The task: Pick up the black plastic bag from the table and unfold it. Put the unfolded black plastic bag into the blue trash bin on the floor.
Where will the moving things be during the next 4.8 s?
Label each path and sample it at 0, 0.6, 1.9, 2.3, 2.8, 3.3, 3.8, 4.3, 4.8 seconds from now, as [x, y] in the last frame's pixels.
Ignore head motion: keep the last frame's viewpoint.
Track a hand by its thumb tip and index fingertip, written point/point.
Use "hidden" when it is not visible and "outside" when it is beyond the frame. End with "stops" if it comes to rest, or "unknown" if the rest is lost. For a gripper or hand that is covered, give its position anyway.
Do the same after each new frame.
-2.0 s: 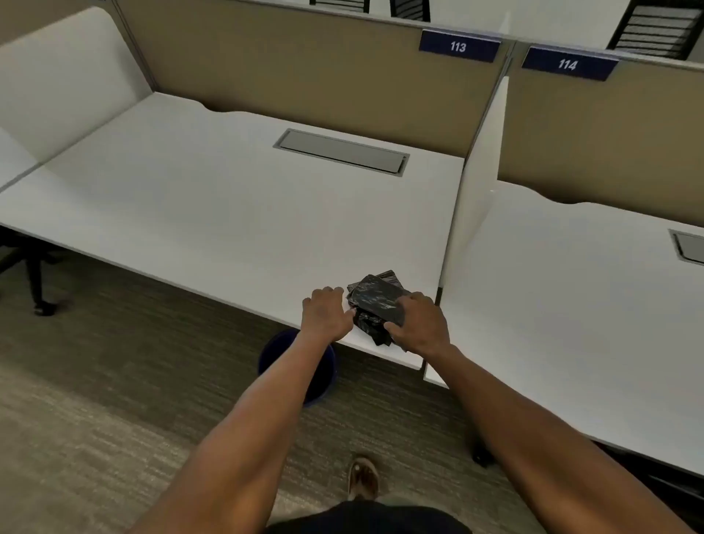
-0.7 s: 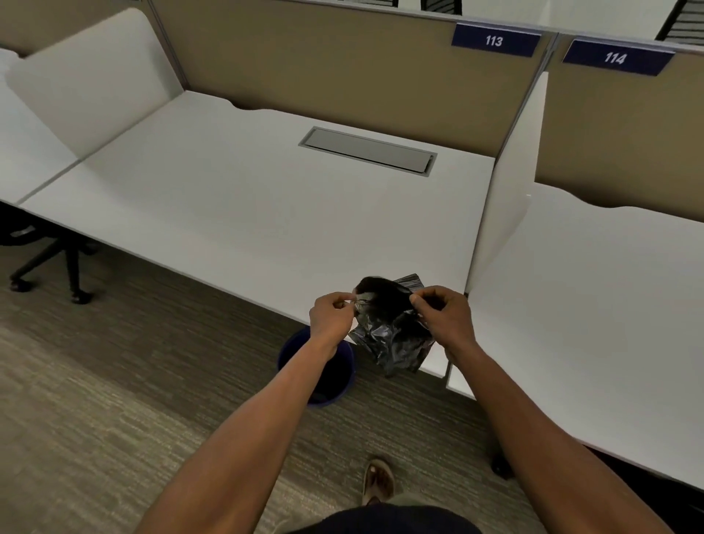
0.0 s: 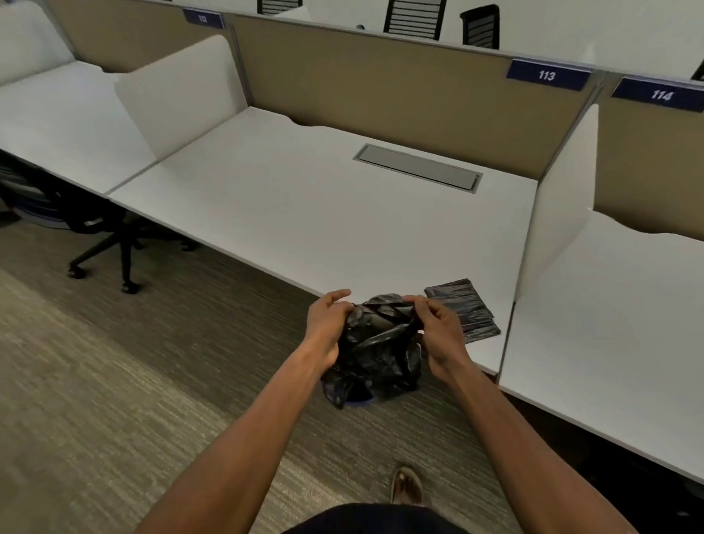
black plastic bag: [374, 350] [312, 385] [296, 395] [319, 460] [310, 433] [328, 390] [340, 363] [339, 343] [337, 334]
left hand: [350, 309]/[353, 295] [299, 351]/[290, 336] [203, 351]/[204, 353] [255, 428]/[270, 401] [266, 376]/[263, 357] [291, 361]/[290, 336] [310, 349]/[310, 322] [306, 327]/[305, 312] [312, 317]/[308, 297]
right hand: [414, 300]/[400, 304] [359, 316]/[367, 330] [380, 315]/[381, 315] [376, 423]/[373, 419] [381, 384]/[382, 380] [387, 382]/[379, 361] [385, 367]/[385, 348] [383, 351]/[386, 347] [370, 351]/[376, 329]

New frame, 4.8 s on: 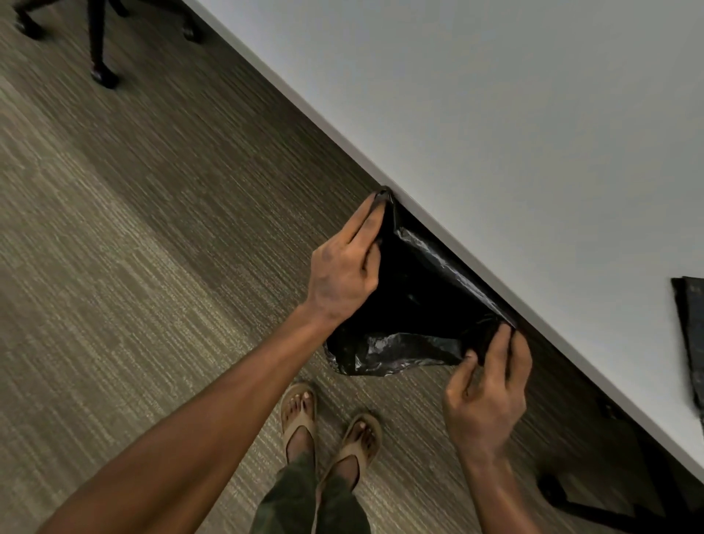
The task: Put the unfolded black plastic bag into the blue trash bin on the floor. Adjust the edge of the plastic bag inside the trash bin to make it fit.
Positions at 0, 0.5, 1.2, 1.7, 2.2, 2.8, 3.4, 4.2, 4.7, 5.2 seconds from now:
black plastic bag: [416, 299] [398, 322] [369, 383] [397, 326] [387, 307] [389, 296] [391, 293] [390, 297] [394, 292] [393, 299]
left hand: [373, 243]/[377, 200] [343, 327]/[361, 299] [333, 373]/[346, 353] [356, 272]/[363, 257] [357, 268]/[365, 240] [351, 268]/[365, 244] [358, 266]/[367, 250] [342, 291]/[338, 275] [330, 313]/[336, 308] [355, 348]/[357, 336]
right hand: [471, 354]/[507, 324] [430, 396]/[456, 354] [406, 432]/[400, 385] [461, 335]/[449, 321] [448, 318]/[427, 305] [443, 290]/[435, 258] [440, 273]/[434, 255] [442, 294]/[443, 281] [465, 311]/[468, 311] [451, 341]/[445, 331]

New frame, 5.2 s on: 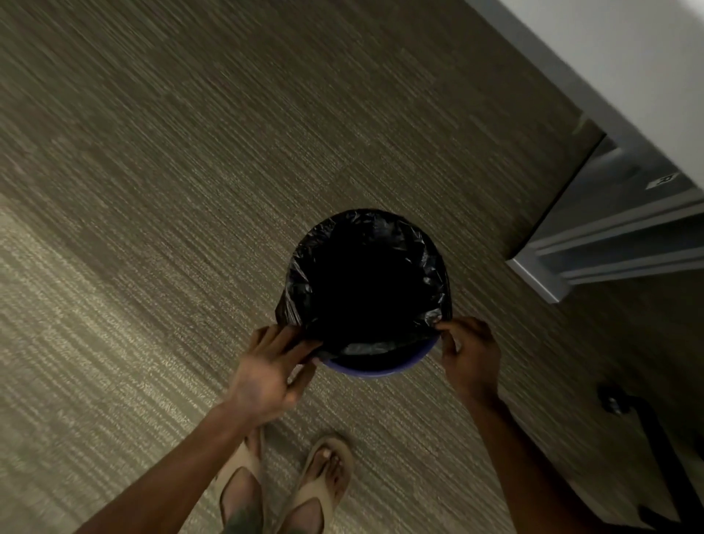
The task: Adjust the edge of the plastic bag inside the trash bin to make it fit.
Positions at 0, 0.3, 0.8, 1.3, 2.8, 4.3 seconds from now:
black plastic bag: [365, 283] [366, 289] [368, 290] [364, 292] [366, 290] [264, 194]
blue trash bin: [368, 297] [368, 297] [368, 297] [368, 297] [352, 285] [235, 185]
left hand: [310, 361]/[313, 342] [302, 367]/[304, 360] [301, 369]/[315, 355] [291, 355]/[302, 348] [332, 307]/[327, 288] [190, 211]/[189, 214]
right hand: [448, 340]/[440, 327] [448, 362]/[439, 350] [429, 377]/[423, 350] [441, 359]/[434, 349] [434, 306]/[448, 294] [331, 230]/[329, 226]

